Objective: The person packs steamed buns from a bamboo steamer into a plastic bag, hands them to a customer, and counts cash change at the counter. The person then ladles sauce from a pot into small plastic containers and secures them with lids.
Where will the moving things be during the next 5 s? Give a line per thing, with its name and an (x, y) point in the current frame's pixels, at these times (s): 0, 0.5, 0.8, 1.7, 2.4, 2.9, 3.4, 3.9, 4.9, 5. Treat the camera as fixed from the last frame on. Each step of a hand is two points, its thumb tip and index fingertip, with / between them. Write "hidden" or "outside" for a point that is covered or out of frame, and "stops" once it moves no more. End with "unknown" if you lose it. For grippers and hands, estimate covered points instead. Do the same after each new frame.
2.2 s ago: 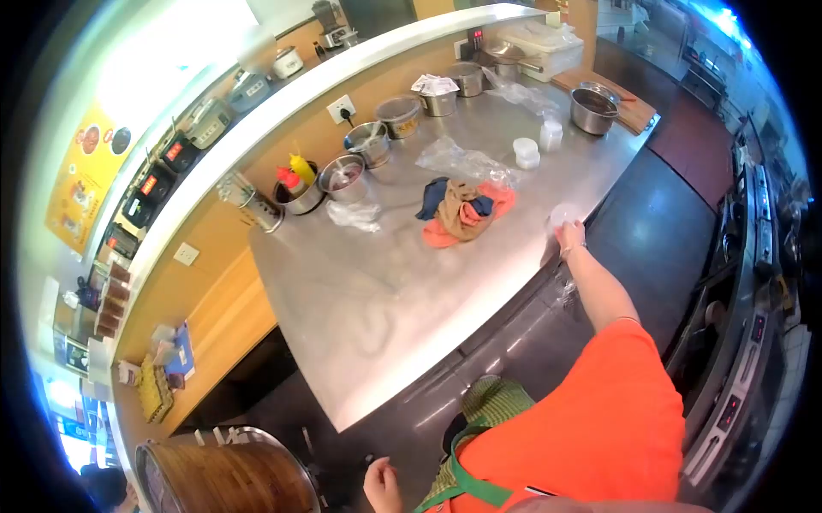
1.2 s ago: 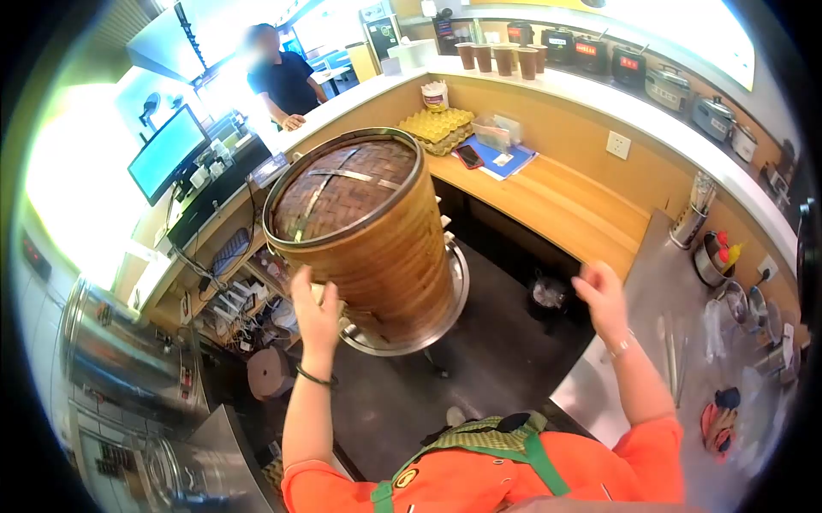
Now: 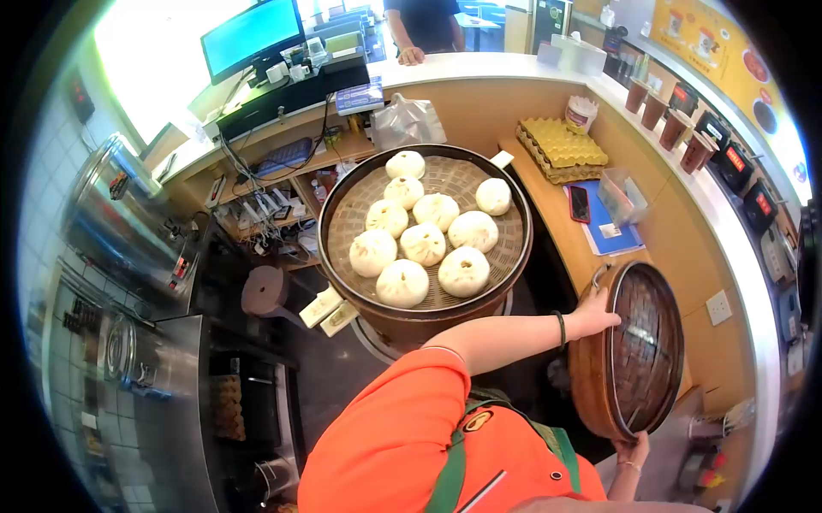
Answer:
dark woven bamboo steamer lid: (640, 349) (650, 333) stops
bamboo steamer tray of buns: (425, 232) (425, 232) (425, 232) (425, 232) (425, 232) (425, 232) (425, 232) (425, 232) (430, 258) (436, 266)
clear plastic bag: hidden hidden hidden hidden (402, 183) (374, 177) (307, 218) (471, 332) (422, 390) (423, 394)
left hand: (617, 322)/(605, 290) (572, 385)/(587, 366) (380, 326)/(402, 304) (330, 194)/(339, 197) (390, 183)/(395, 189) (361, 179)/(362, 187) (267, 226)/(265, 223) (327, 184)/(336, 176) (425, 153)/(436, 162) (451, 157)/(461, 167)
right hand: (638, 430)/(635, 426) (647, 391)/(644, 394) (656, 385)/(647, 396) (394, 300)/(410, 288) (373, 290)/(400, 310) (374, 294)/(401, 311) (299, 234)/(315, 204) (474, 363)/(466, 346) (395, 401)/(406, 399) (399, 402)/(409, 401)

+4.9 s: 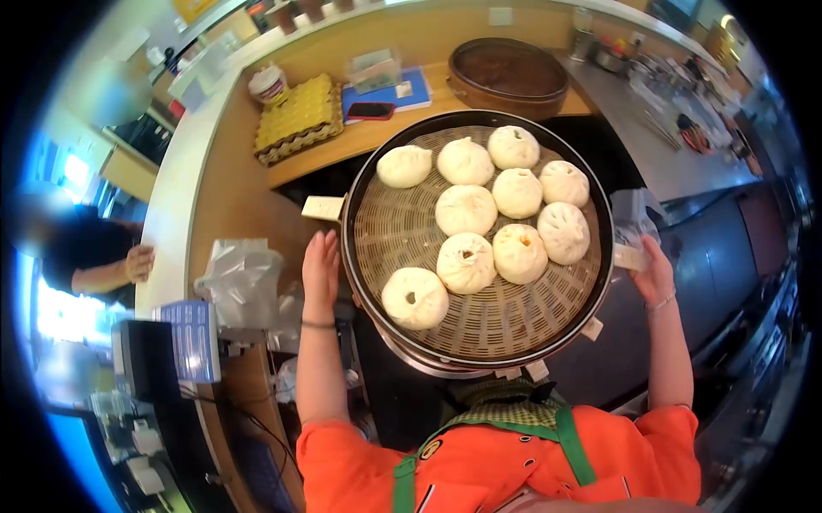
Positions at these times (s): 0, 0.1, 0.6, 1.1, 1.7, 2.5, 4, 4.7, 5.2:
bamboo steamer tray of buns: (478, 237) (479, 236) (417, 108) (461, 177) (492, 233) (526, 243) stops
bamboo steamer tray of buns: hidden hidden (530, 261) hidden hidden hidden (599, 354) (599, 354) hidden
clear plastic bag: (632, 218) (635, 217) hidden hidden (642, 222) (647, 271) (669, 298) (668, 288) (647, 301)
white steamed bun: (465, 263) (465, 263) (407, 87) (456, 199) (479, 259) stops
left hand: (316, 239)/(325, 232) (326, 206)/(340, 199) (274, 148)/(306, 135) unknown
right hand: (647, 237)/(640, 232) (646, 235)/(640, 230) (707, 156)/(705, 132) unknown

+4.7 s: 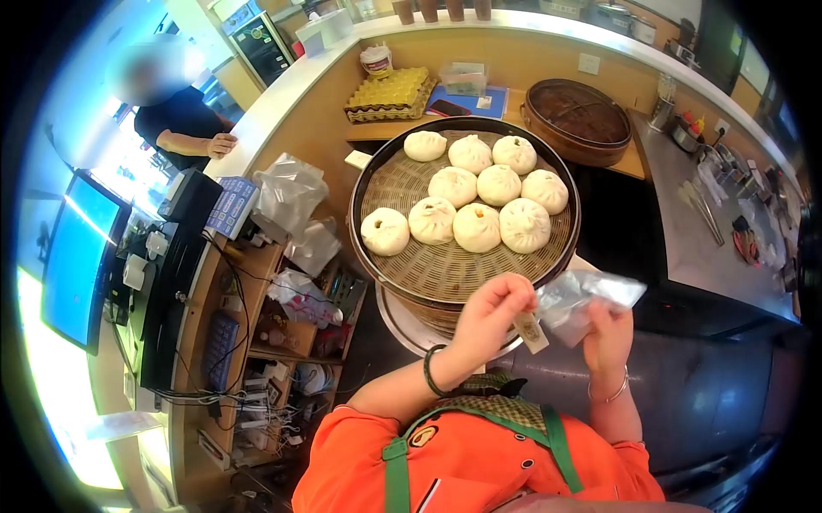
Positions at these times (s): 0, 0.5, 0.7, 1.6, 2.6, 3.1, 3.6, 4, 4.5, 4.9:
bamboo steamer tray of buns: (464, 213) (464, 213) (464, 213) (474, 207) (540, 176) (519, 190) (491, 224) stops
bamboo steamer tray of buns: (450, 315) hidden hidden (518, 292) (549, 191) (551, 212) (517, 324) stops
clear plastic bag: (584, 301) (549, 296) (578, 311) (686, 264) (556, 192) (652, 217) (512, 154) (460, 208) (449, 211) (471, 160)
white steamed bun: hidden hidden hidden hidden hidden (637, 212) (494, 169) (445, 202) (447, 174) (448, 150)
white steamed bun: (432, 221) (432, 221) (432, 221) (432, 221) (432, 221) (432, 221) (432, 221) (457, 234) (465, 207) (472, 182)
left hand: (528, 300)/(529, 302) (486, 284)/(490, 291) (506, 280)/(506, 294) (598, 277)/(601, 265) (633, 239)/(637, 227) (625, 268)/(633, 254) (623, 293)/(622, 286) (622, 298)/(627, 278) (469, 183)/(465, 180) (422, 149)/(426, 109)
right hand: (584, 309)/(593, 290) (600, 295)/(605, 301) (625, 293)/(618, 304) (661, 268)/(660, 248) (540, 218)/(531, 210) (635, 208)/(627, 198) (499, 196)/(487, 166) (470, 249)/(430, 206) (460, 231)/(440, 205) (474, 164)/(449, 149)

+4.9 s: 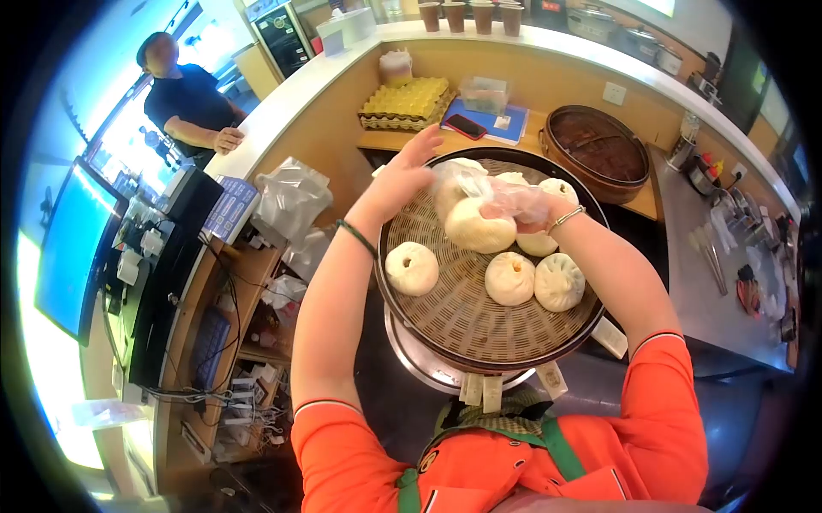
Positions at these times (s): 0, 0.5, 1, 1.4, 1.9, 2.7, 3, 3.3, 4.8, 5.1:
clear plastic bag: (482, 205) (500, 180) (527, 163) (404, 128) (234, 142) (227, 141) (242, 97) hidden hidden hidden
white steamed bun: (459, 192) (526, 159) (556, 143) (407, 134) (235, 139) (231, 140) (246, 95) hidden hidden hidden
white steamed bun: (480, 226) (516, 175) (523, 154) (413, 157) (231, 148) (224, 147) (241, 103) hidden hidden hidden
left hand: (430, 185)/(440, 138) (445, 191)/(438, 184) (478, 186)/(473, 179) (366, 54)/(373, 52) (217, 131)/(219, 132) (223, 139)/(225, 134) (251, 134)/(258, 132) (394, 340)/(397, 322) (549, 377)/(536, 372) (548, 377)/(535, 370)
right hand: (485, 211)/(460, 186) (527, 159)/(516, 157) (519, 157)/(566, 140) (520, 190)/(537, 164) (572, 256)/(598, 235) (592, 319)/(608, 301) (648, 339)/(643, 335) (658, 344)/(664, 330) (606, 307)/(604, 313) (618, 320)/(604, 332)

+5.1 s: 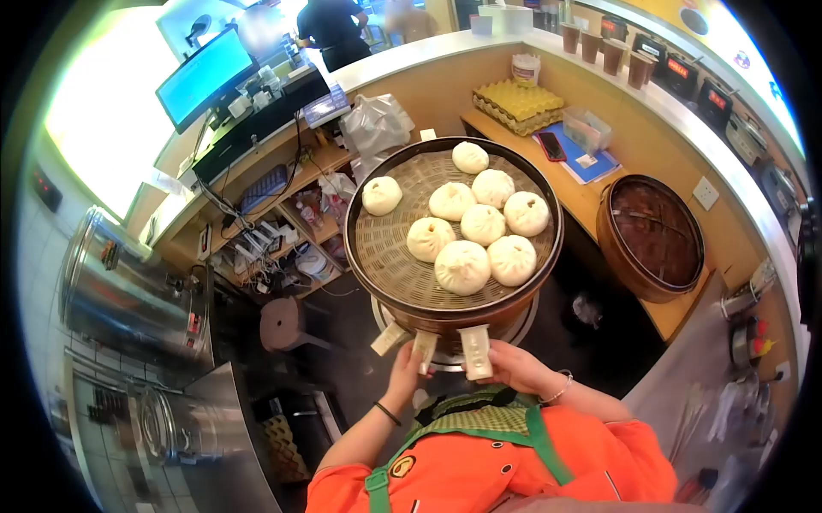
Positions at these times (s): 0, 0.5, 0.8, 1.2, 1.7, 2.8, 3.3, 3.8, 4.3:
bamboo steamer tray of buns: (453, 227) (468, 242) (473, 247) (481, 256) (402, 141) (418, 197) (475, 244) (457, 231) (460, 232)
left hand: (417, 350)/(418, 341) (441, 378)/(452, 368) (381, 346)/(390, 357) (411, 160)/(421, 166) unknown
right hand: (493, 349)/(478, 351) (521, 360)/(538, 348) (534, 366)/(551, 357) (535, 356)/(549, 346) (538, 203)/(546, 183) (525, 299)/(537, 285) (531, 353)/(543, 343) (506, 341)/(516, 340) (501, 331)/(510, 336)

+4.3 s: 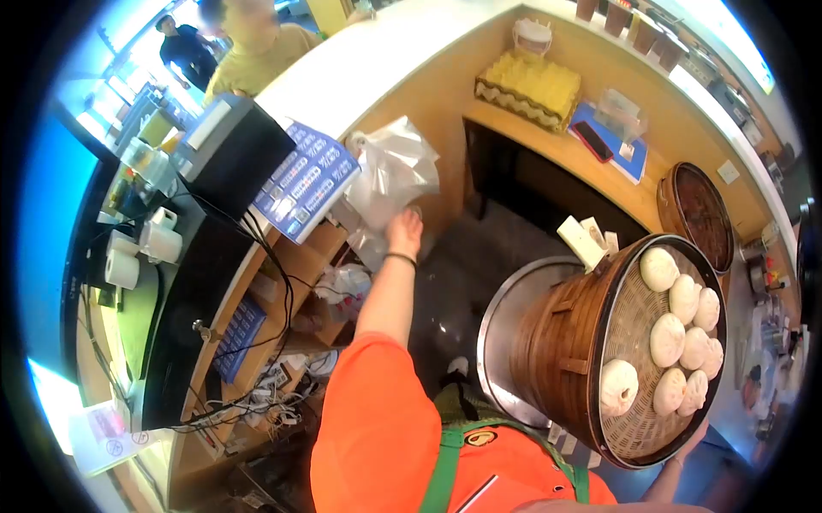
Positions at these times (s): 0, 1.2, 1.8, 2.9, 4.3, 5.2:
clear plastic bag: (375, 244) (447, 248) (651, 438) (639, 458) (647, 487) (724, 422)
left hand: (401, 214)/(409, 212) (450, 267)/(448, 267) (625, 444)/(611, 442) (624, 468)/(642, 463) outside (586, 258)/(605, 238)
right hand: (693, 409)/(695, 405) (734, 431)/(749, 422) (683, 436)/(679, 416) (665, 450)/(663, 447) (691, 454)/(693, 451) (706, 431)/(704, 424)

